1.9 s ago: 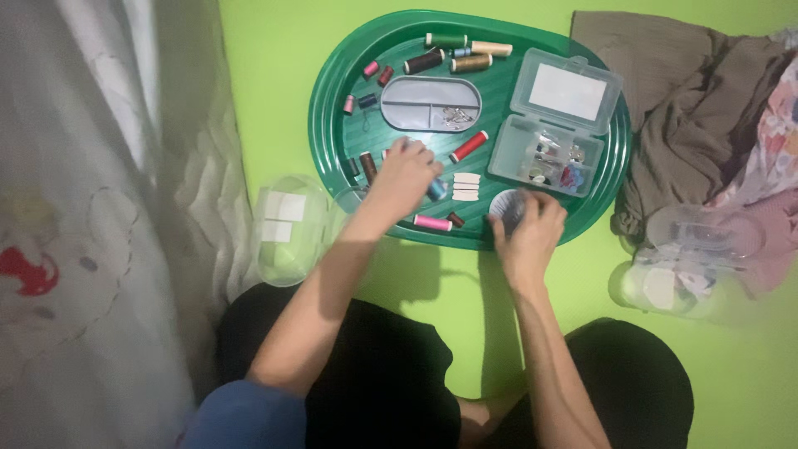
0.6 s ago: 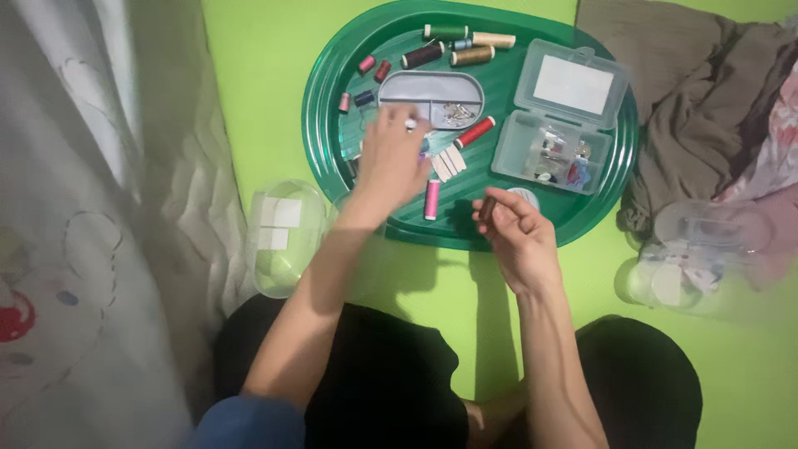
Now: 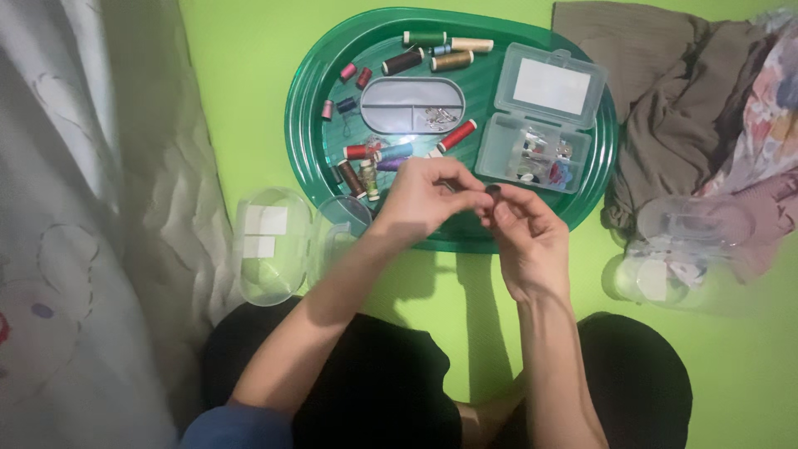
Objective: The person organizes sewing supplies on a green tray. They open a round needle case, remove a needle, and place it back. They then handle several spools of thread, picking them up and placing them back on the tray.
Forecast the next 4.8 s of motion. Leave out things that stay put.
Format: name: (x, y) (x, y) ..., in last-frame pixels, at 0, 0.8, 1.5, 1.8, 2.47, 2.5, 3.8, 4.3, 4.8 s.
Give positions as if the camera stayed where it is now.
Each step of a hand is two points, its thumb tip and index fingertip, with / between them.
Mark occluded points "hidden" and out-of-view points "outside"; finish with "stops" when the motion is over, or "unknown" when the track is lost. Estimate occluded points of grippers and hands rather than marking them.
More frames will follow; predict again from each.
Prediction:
small dark brown spool: (491, 195) (496, 198) hidden hidden hidden hidden (448, 68) stops
large dark maroon spool: (403, 61) (403, 61) (403, 61) (403, 61) (403, 61) (403, 61) (438, 147) (436, 171) (459, 170)
left hand: (487, 201)/(485, 195) (486, 195)/(483, 191) (486, 207)/(487, 190) (469, 192)/(473, 186) (354, 96)/(359, 89) (355, 95)/(359, 89) (452, 158)/(455, 143) (446, 174)/(447, 167) (465, 179)/(471, 167)
right hand: (500, 209)/(497, 192) (500, 208)/(504, 191) (486, 218)/(499, 198) (468, 218)/(481, 200) (460, 72)/(463, 58) (461, 66)/(464, 50) (471, 168)/(483, 161) (531, 210)/(573, 207) (532, 209)/(572, 204)

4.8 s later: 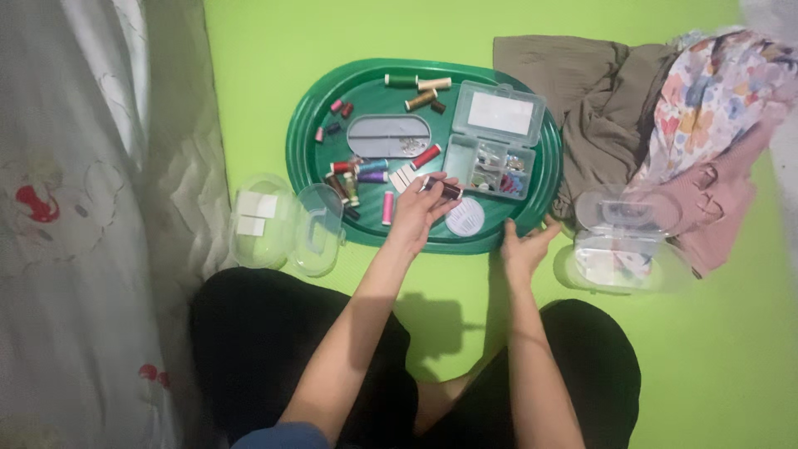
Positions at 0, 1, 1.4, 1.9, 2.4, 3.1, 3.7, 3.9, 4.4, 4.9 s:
round needle case: (465, 217) (465, 217) (465, 217) (465, 217) (465, 217) (465, 217) (465, 217) (465, 217) (472, 220) (496, 209)
large dark maroon spool: (443, 188) (439, 203) (431, 208) (435, 208) (398, 190) (409, 209) (415, 226) (418, 233) (425, 252) (425, 252)
left hand: (437, 185)/(443, 177) (437, 193)/(440, 186) (452, 207)/(453, 197) (458, 197)/(457, 195) (413, 171)/(415, 172) (437, 194)/(435, 193) (421, 224)/(416, 206) (448, 230)/(432, 199) (468, 230)/(459, 202) (486, 220)/(487, 204)
right hand: (509, 220)/(545, 214) (477, 214)/(479, 209) (475, 213)/(478, 209) (477, 214)/(478, 212) (521, 203)/(519, 203) (459, 213)/(458, 209) (513, 219)/(511, 213) (512, 223)/(511, 219) (486, 219)/(484, 214) (553, 219)/(540, 204)

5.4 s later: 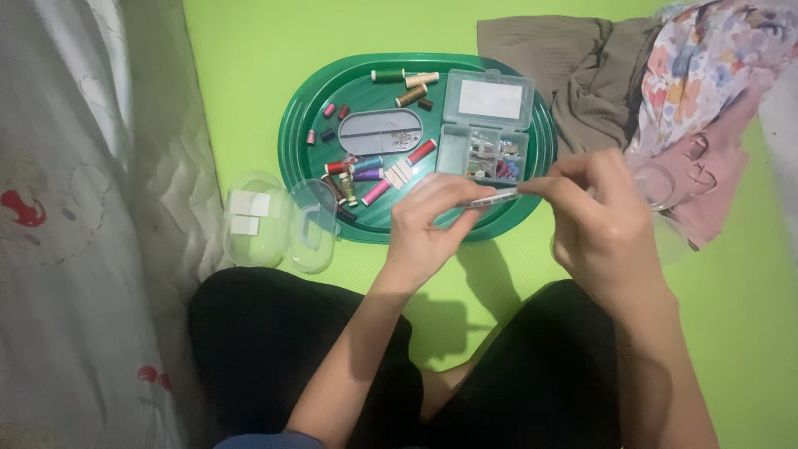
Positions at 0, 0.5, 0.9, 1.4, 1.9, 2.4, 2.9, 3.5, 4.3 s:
round needle case: (491, 198) (489, 207) (490, 207) (510, 212) (507, 224) (508, 228) (507, 228) (513, 223) (499, 207)
left hand: (478, 210)/(486, 189) (469, 220)/(475, 200) (477, 224)/(479, 198) (486, 271)/(510, 166) (490, 279)/(507, 173) (477, 284)/(515, 183) (487, 287)/(512, 179) (483, 247)/(511, 174) (474, 246)/(496, 158)
right hand: (551, 195)/(529, 183) (561, 207)/(566, 196) (535, 220)/(546, 214) (555, 206)/(553, 198) (514, 283)/(509, 266) (509, 257)/(523, 252) (545, 218)/(531, 214) (495, 260)/(517, 176) (480, 242)/(514, 158)

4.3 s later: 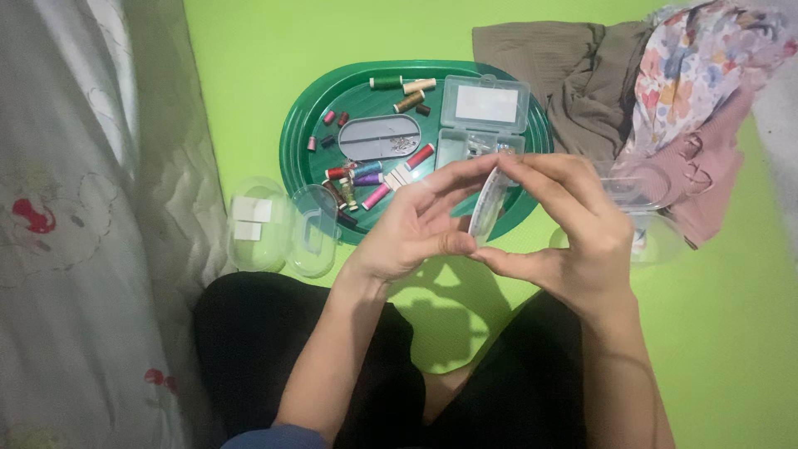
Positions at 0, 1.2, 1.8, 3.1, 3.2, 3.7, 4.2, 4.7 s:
round needle case: (489, 207) (474, 211) (474, 213) (476, 228) (475, 225) (475, 223) (473, 216) (474, 214)
left hand: (470, 246)/(491, 160) (451, 244)/(480, 164) (464, 250)/(484, 169) (453, 187)/(508, 209) (450, 184)/(506, 206) (446, 175)/(509, 193) (446, 165)/(508, 185) (450, 165)/(508, 194)
right hand: (477, 243)/(509, 160) (464, 248)/(500, 162) (526, 221)/(524, 180) (545, 182)/(502, 173) (538, 181)/(499, 174) (508, 172)/(506, 156) (508, 170)/(505, 159) (506, 170)/(504, 164)

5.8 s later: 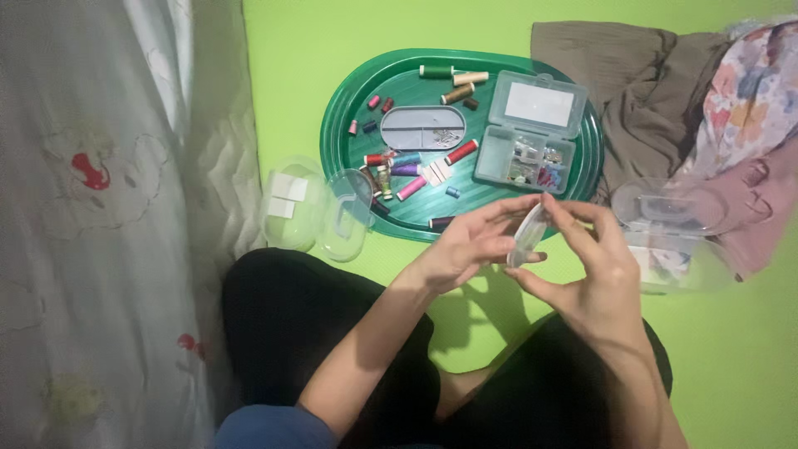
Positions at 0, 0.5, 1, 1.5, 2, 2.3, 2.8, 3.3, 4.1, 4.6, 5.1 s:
round needle case: (529, 233) (514, 240) (497, 223) (483, 209) (495, 208) stops
large pink spool: (410, 188) (410, 188) (410, 188) (410, 188) (410, 188) (403, 195) (473, 135) (514, 118) hidden hidden (456, 166)
purple spool: (404, 170) (404, 170) (404, 170) (404, 170) (404, 170) (404, 170) (404, 170) (405, 163) (397, 142) (391, 136) (389, 120)
teal blue spool: (405, 160) (405, 160) (405, 160) (391, 159) (385, 144) (386, 140) (440, 179) stops
white thread card: (435, 172) (435, 172) (435, 172) (435, 172) hidden hidden hidden hidden hidden (395, 168) (422, 154)
left hand: (510, 242)/(541, 199) (490, 242)/(517, 220) (487, 235)/(491, 207) (391, 170)/(387, 155) (387, 152)/(389, 147) (392, 153)/(386, 136) (449, 188)/(458, 171) (401, 141)/(400, 159) (393, 153)/(390, 149) (378, 133)/(396, 134) (367, 117)/(389, 113)
right hand: (516, 270)/(546, 196) (502, 275)/(529, 208) (487, 247)/(506, 211) (470, 223)/(496, 202) (414, 183)/(412, 153) (414, 204)/(410, 193) (485, 137)/(478, 124) (530, 119)/(512, 113) (442, 169)/(439, 157) (408, 160)/(404, 157) (471, 135)/(462, 144)

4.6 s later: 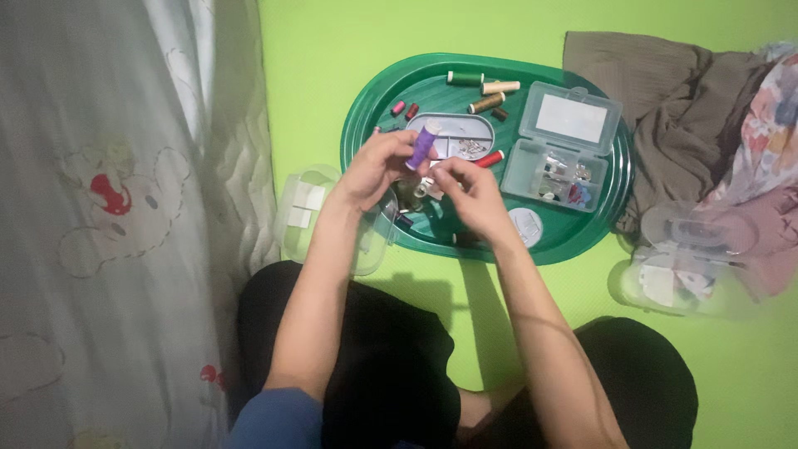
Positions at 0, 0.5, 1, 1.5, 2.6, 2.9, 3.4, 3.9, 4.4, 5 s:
purple spool: (421, 147) (422, 132) (426, 147) (379, 80) (394, 148) stops
olive gold spool: (415, 206) (415, 206) (430, 208) (480, 183) (444, 213) stops
white thread card: (429, 188) (465, 181) (465, 181) (465, 181) (465, 181) (465, 181) (465, 181) (465, 181) hidden hidden
left hand: (409, 145)/(428, 147) (401, 129)/(424, 126) (392, 143)/(426, 132) (357, 98)/(373, 81) (439, 184)/(446, 181) (427, 193)/(434, 192) (418, 224)/(425, 215) (412, 168)/(419, 164) (437, 164)/(439, 160) (435, 166)/(436, 162)
right hand: (438, 174)/(432, 168) (510, 152)/(498, 161) (437, 197)/(438, 174) (509, 175)/(503, 175) (473, 208)/(480, 199) (460, 170)/(464, 161) (444, 166)/(454, 158) (469, 163)/(471, 162) (445, 175)/(452, 168) (453, 177)/(454, 168)

